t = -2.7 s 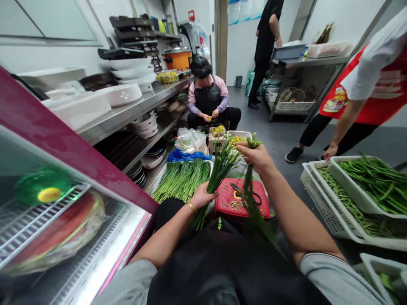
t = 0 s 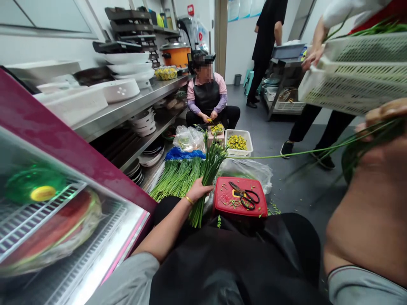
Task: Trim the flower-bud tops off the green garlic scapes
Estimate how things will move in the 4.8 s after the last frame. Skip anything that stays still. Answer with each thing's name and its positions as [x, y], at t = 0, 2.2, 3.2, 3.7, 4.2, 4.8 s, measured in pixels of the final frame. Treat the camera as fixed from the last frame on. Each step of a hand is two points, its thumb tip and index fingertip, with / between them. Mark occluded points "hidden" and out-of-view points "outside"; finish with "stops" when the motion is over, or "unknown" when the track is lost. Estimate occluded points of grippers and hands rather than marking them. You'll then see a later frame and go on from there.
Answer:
bunch of green garlic scapes: [205, 181] [219, 172] [223, 178] [227, 185] [218, 180] [219, 179]
bunch of green garlic scapes: hidden [371, 137] [269, 188] [298, 160] [336, 138] [313, 139]
left hand: [216, 187]/[210, 185] [217, 187]/[217, 183] [218, 192]/[218, 189] [227, 202]/[231, 189] [220, 191]/[221, 187] [218, 191]/[219, 186]

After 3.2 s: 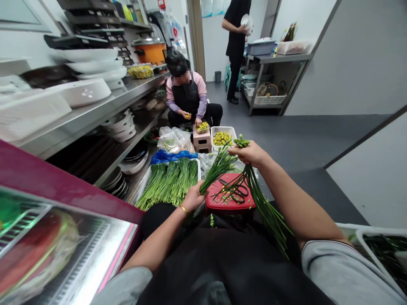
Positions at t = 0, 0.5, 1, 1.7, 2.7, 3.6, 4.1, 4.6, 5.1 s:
bunch of green garlic scapes: [211, 177] [215, 184] [206, 180] [207, 179] [194, 177] [201, 191] [204, 193] [212, 199] [199, 189]
bunch of green garlic scapes: [253, 182] [275, 153] [305, 130] [285, 133] [336, 143] [247, 144] [292, 124] [224, 148] [250, 146]
left hand: [207, 192]/[207, 189] [217, 201]/[219, 188] [209, 191]/[209, 187] [207, 191]/[208, 186] [202, 186]/[202, 182] [201, 210]/[208, 208] [197, 212]/[204, 217] [203, 216]/[209, 222] [199, 204]/[202, 207]
right hand: [225, 149]/[235, 152] [287, 113]/[288, 124] [285, 111]/[281, 112] [261, 121]/[269, 121] [366, 82]/[347, 115] [251, 106]/[253, 115] [312, 95]/[299, 112] [212, 141]/[209, 142] unknown

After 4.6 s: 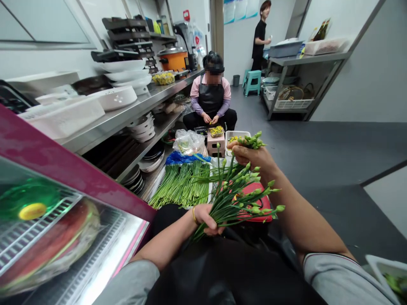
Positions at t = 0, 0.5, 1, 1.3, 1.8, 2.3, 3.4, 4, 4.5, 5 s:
bunch of green garlic scapes: [223, 208] [210, 195] [205, 182] [206, 181] [211, 184] [210, 194] [190, 177] [209, 186] [218, 188] [226, 184]
bunch of green garlic scapes: [238, 157] [268, 157] [305, 157] [258, 174] [292, 162] [331, 148] [309, 118] [222, 184] [230, 182] hidden
left hand: [212, 226]/[217, 232] [208, 211]/[212, 214] [214, 185]/[214, 182] [214, 186]/[212, 183] [220, 193]/[215, 190] [204, 218]/[211, 216] [194, 184]/[197, 183] [211, 198]/[218, 192] [217, 202]/[233, 196] [232, 205]/[233, 200]

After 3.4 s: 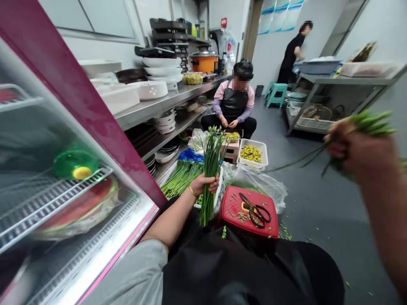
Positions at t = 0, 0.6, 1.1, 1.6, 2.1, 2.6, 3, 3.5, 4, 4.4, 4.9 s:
bunch of green garlic scapes: [211, 174] [228, 185] [237, 190] [245, 187] [242, 179] [249, 183] [246, 187] [239, 171] [239, 178] [250, 187] [250, 188]
bunch of green garlic scapes: [353, 137] [247, 184] [255, 185] hidden hidden hidden hidden hidden hidden hidden hidden
left hand: [214, 180]/[215, 181] [229, 197]/[235, 194] [236, 202]/[250, 201] [249, 208]/[250, 204] [251, 189]/[246, 184] [256, 198]/[256, 192] [253, 200]/[251, 194] [255, 176]/[249, 171] [251, 191]/[257, 185] [264, 202]/[254, 194] [261, 205]/[255, 198]
right hand: [339, 123]/[342, 131] [253, 154]/[250, 162] [260, 154]/[255, 162] [285, 155]/[277, 149] [279, 184]/[275, 183] [281, 171]/[279, 171] [291, 164]/[294, 164] [231, 200]/[236, 192] [228, 210]/[227, 201] [250, 173]/[250, 171] [251, 168]/[252, 168]

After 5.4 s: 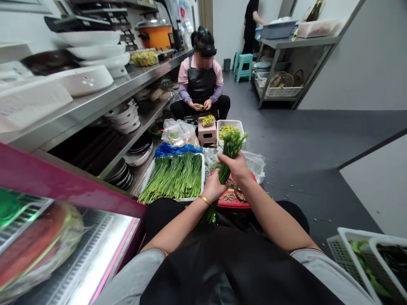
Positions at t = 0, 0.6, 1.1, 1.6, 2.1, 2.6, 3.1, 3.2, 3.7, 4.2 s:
bunch of green garlic scapes: [223, 174] [220, 172] [211, 173] [206, 186] [202, 197] [209, 198] [215, 200] [215, 200] [217, 207] [222, 210]
black-handled scissors: [240, 194] [240, 194] [240, 194] [238, 188] [257, 192] [249, 205] [257, 208] [258, 208] [254, 210] [254, 210]
left hand: [231, 185]/[226, 174] [230, 181]/[235, 174] [222, 174]/[227, 162] unknown
right hand: [216, 155]/[223, 152] [210, 156]/[219, 153] [251, 148]/[248, 142] [243, 195]/[244, 188] [252, 200]/[255, 202] [246, 207]/[248, 209] [252, 208]/[257, 214] [252, 209]/[254, 213] [249, 210]/[255, 221] [250, 209]/[256, 217]

